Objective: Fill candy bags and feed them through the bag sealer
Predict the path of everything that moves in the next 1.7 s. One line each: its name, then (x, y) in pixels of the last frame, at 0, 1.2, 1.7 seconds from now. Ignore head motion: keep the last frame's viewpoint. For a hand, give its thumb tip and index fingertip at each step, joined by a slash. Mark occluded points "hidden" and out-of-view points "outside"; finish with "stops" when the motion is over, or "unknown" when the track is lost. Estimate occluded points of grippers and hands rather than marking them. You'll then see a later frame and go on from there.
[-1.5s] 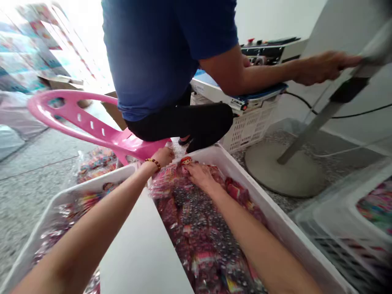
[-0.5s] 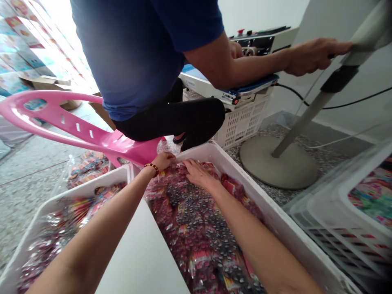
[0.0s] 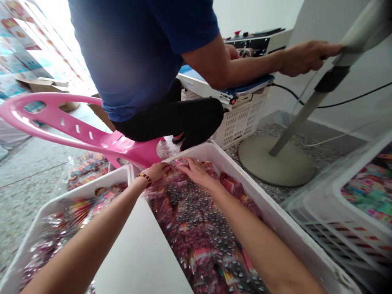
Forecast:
right hand: (180, 166)/(182, 158) (187, 161)/(183, 162) (187, 161)/(183, 161)

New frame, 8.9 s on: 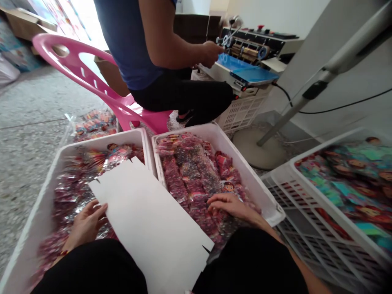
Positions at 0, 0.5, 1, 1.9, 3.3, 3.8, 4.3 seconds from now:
white cardboard sheet: (153, 220) (140, 223) (151, 227) stops
left hand: (111, 205)/(105, 202) (103, 210)/(95, 206) unknown
right hand: (213, 205)/(209, 205) (241, 203)/(238, 203) (195, 181)/(195, 183) (188, 178)/(188, 179) (188, 179)/(188, 179) (177, 167)/(173, 166) (171, 167)/(168, 168)

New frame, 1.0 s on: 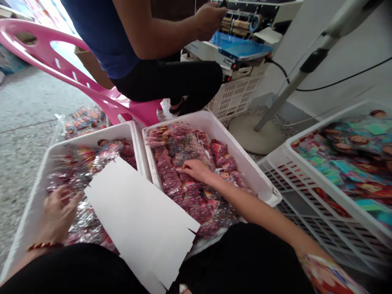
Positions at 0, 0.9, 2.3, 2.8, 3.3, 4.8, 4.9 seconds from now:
right hand: (187, 169)/(187, 172) (180, 167)/(181, 168) (181, 169)/(181, 168) (168, 157)/(165, 156) (162, 158)/(160, 159) stops

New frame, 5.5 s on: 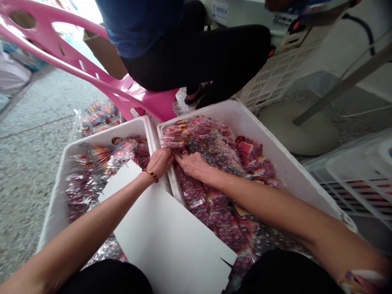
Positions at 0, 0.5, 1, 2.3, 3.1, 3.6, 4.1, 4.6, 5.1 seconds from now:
right hand: (182, 161)/(175, 154) (182, 162)/(179, 161) (181, 161)/(178, 156) (190, 165)/(186, 163) (180, 166)/(176, 163) (181, 165)/(179, 166) (183, 163)/(175, 163) (181, 167)/(175, 165) (199, 158)/(191, 157)

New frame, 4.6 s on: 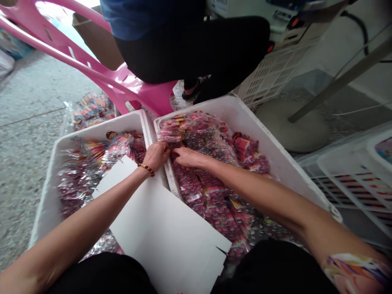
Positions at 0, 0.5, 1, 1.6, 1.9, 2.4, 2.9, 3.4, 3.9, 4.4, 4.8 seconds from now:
left hand: (167, 150)/(169, 151) (174, 153)/(171, 154) (174, 151)/(173, 152) (176, 149)/(173, 151) (175, 149)/(172, 152) (177, 151)/(174, 151) (179, 153)/(175, 151) (176, 150)/(173, 152) stops
right hand: (179, 161)/(173, 160) (197, 153)/(189, 152) (191, 150)/(182, 149) (190, 150)/(182, 150) (189, 151)/(181, 149) (190, 151)/(181, 149) (192, 152)/(183, 151) (186, 150)/(182, 149) (185, 151)/(182, 152) stops

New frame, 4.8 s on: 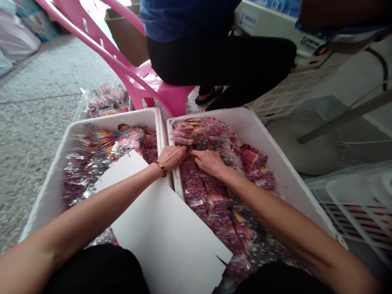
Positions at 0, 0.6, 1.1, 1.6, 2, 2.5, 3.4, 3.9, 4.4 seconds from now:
right hand: (196, 157)/(190, 156) (202, 162)/(195, 164) (198, 160)/(191, 157) (198, 159)/(191, 155) (198, 159)/(192, 155) (196, 161)/(190, 156) (193, 161)/(187, 159) (192, 161)/(188, 160) (200, 156)/(193, 154)

